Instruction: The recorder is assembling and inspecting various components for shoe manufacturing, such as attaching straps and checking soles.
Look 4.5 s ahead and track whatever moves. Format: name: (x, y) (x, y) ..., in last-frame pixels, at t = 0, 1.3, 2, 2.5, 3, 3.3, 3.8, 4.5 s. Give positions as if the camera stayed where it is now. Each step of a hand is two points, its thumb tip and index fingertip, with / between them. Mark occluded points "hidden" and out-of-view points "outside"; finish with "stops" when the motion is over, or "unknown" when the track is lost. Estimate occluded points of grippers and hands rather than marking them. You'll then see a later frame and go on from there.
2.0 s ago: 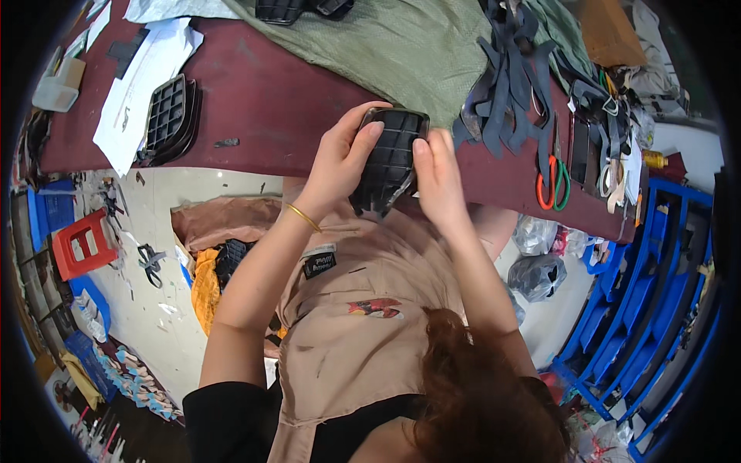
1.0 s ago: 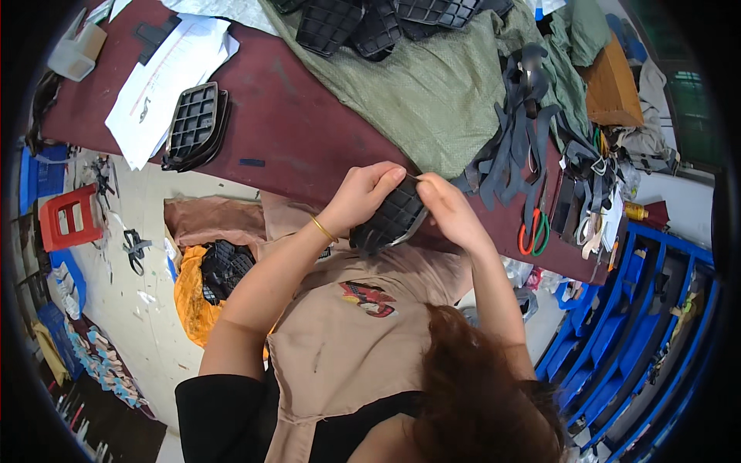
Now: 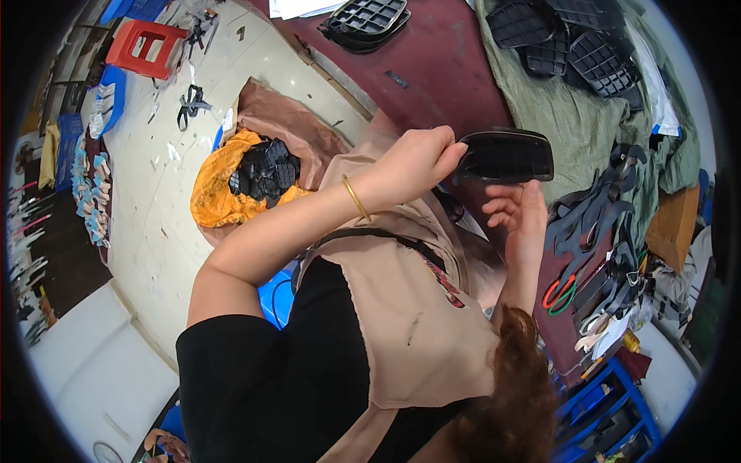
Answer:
black plastic shoe heel with wrapped edge: (505, 156) (381, 1) stops
black plastic shoe heel with grid underside: hidden hidden hidden hidden outside (505, 209) (528, 213) (506, 241)
gray leather strip with glossy back: hidden (606, 237) (581, 239) (632, 235) (626, 284) (661, 260) (493, 255) (478, 275)
left hand: (465, 146)/(444, 153) (499, 53)/(492, 44) (612, 184)/(609, 189) (597, 92)/(592, 86) unknown
right hand: (529, 180)/(510, 181) (580, 247)/(574, 249) (585, 241)/(589, 236) (652, 265)/(654, 238) (648, 319)/(656, 305) (633, 270)/(641, 215) (506, 271)/(522, 274) (498, 290)/(515, 297)

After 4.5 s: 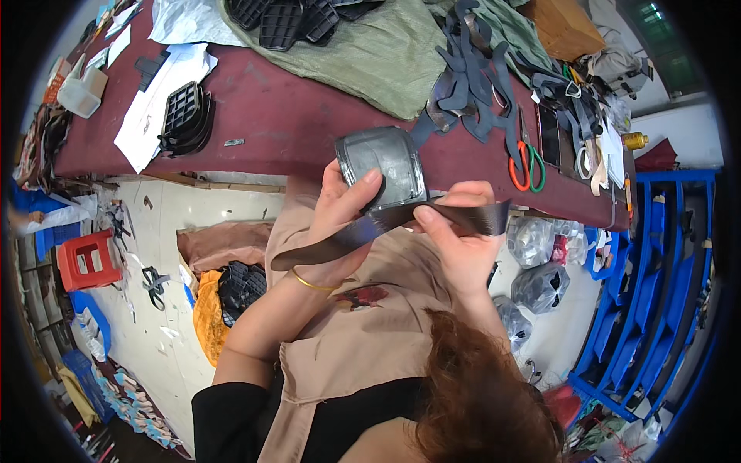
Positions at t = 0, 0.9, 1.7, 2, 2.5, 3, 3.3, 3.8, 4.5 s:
black plastic shoe heel with grid underside: (382, 170) (392, 190) (400, 192) (434, 124) (423, 132) (405, 157) (403, 158) (378, 151) (421, 139)
gray leather strip with glossy back: (391, 219) (417, 222) (391, 257) (375, 180) (370, 151) (370, 155) (364, 156) (376, 132) (385, 132)
left hand: (372, 173)/(374, 152) (380, 197)/(390, 154) (378, 216)/(394, 140) (387, 127)/(355, 79) (332, 104)/(341, 89) (370, 96)/(372, 80) (362, 100)/(368, 87) (343, 107)/(371, 113) (377, 140)/(392, 103)
right hand: (426, 214)/(445, 203) (439, 187)/(445, 176) (438, 149)/(435, 139) (444, 125)/(470, 78) (431, 123)/(433, 103) (410, 148)/(409, 116) (405, 162)/(410, 114) (415, 155)/(407, 110) (453, 87)/(422, 85)

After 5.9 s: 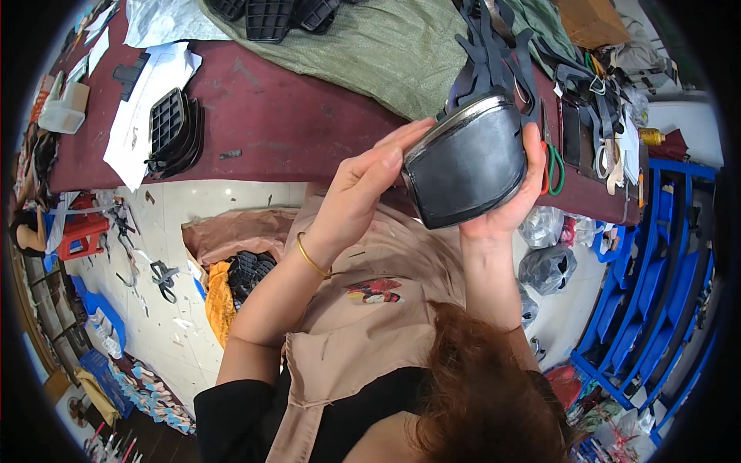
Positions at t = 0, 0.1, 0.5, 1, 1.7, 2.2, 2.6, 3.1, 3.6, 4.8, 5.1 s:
black plastic shoe heel with grid underside: (465, 160) (467, 160) (458, 156) (454, 151) (455, 155) (376, 198) (369, 165) (378, 167) (365, 166) (333, 177) (428, 134)
gray leather strip with glossy back: (415, 185) (416, 188) (405, 177) (402, 160) (409, 161) (351, 189) (361, 120) (378, 125) (354, 122) (310, 155) (426, 84)
left hand: (395, 152)/(423, 132) (402, 157)/(426, 131) (405, 144)/(428, 115) (384, 134)/(409, 120) (452, 190)/(419, 124) (337, 116)/(402, 148) (297, 112)/(387, 100) (344, 145)/(386, 98) (315, 132)/(374, 98) (300, 107)/(349, 137) (382, 162)/(382, 185)
right hand: (538, 131)/(498, 107) (536, 130)/(498, 107) (531, 145)/(491, 112) (495, 152)/(480, 129) (521, 150)/(483, 124) (397, 242)/(393, 230) (401, 182)/(376, 210) (393, 183)/(379, 206) (396, 205)/(394, 217) (359, 210)/(376, 190) (426, 159)/(440, 154)

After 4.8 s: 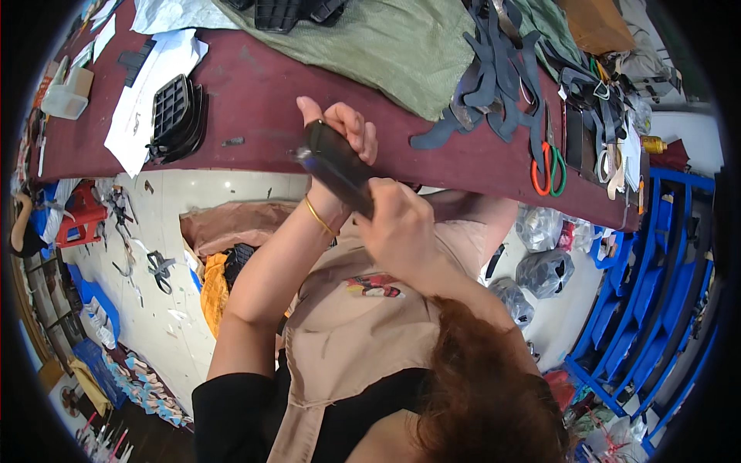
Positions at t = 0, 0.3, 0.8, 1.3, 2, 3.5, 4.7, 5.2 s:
black plastic shoe heel with grid underside: (336, 168) (432, 128) (402, 161) (402, 185) (390, 201) (379, 167) (228, 101) (238, 96)
gray leather strip with glossy back: (313, 145) (432, 78) (401, 104) (420, 139) hidden (390, 119) (253, 91) (251, 67)
left hand: (305, 96)/(353, 128) (385, 154)/(384, 177) (375, 138)/(383, 117) (397, 154)/(406, 139) (405, 162)/(401, 157) (362, 122)/(367, 122) (206, 84)/(200, 78) (417, 182)/(420, 174)
right hand: (360, 201)/(378, 182) (430, 152)/(443, 149) (442, 152)/(408, 162) (451, 151)/(434, 152) (409, 162)/(425, 161) (413, 126)/(411, 129) (397, 201)/(391, 184) (497, 70)/(506, 67)

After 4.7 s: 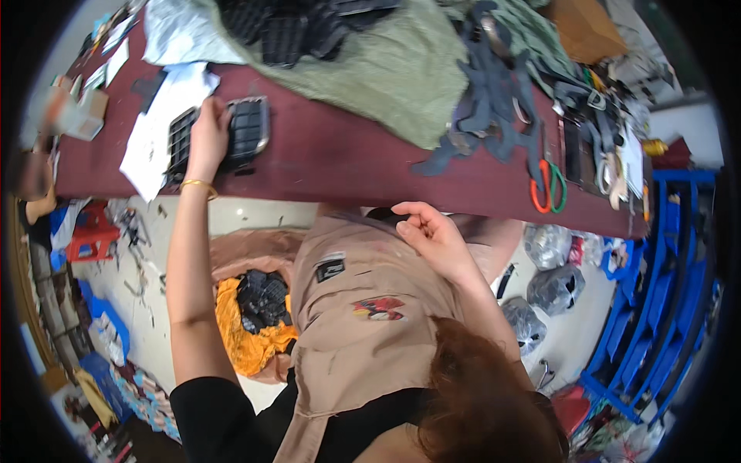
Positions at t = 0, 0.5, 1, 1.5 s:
gray leather strip with glossy back: (265, 122) (262, 100) stops
gray curved leather strip: hidden (527, 87) (530, 113) (436, 107)
left hand: (221, 114)/(215, 108) (420, 208)/(423, 200) (493, 198)/(496, 194) (414, 83)/(422, 84)
right hand: (402, 227)/(397, 210) (496, 93)/(505, 89) (528, 98)/(536, 98) (495, 188)/(512, 168)

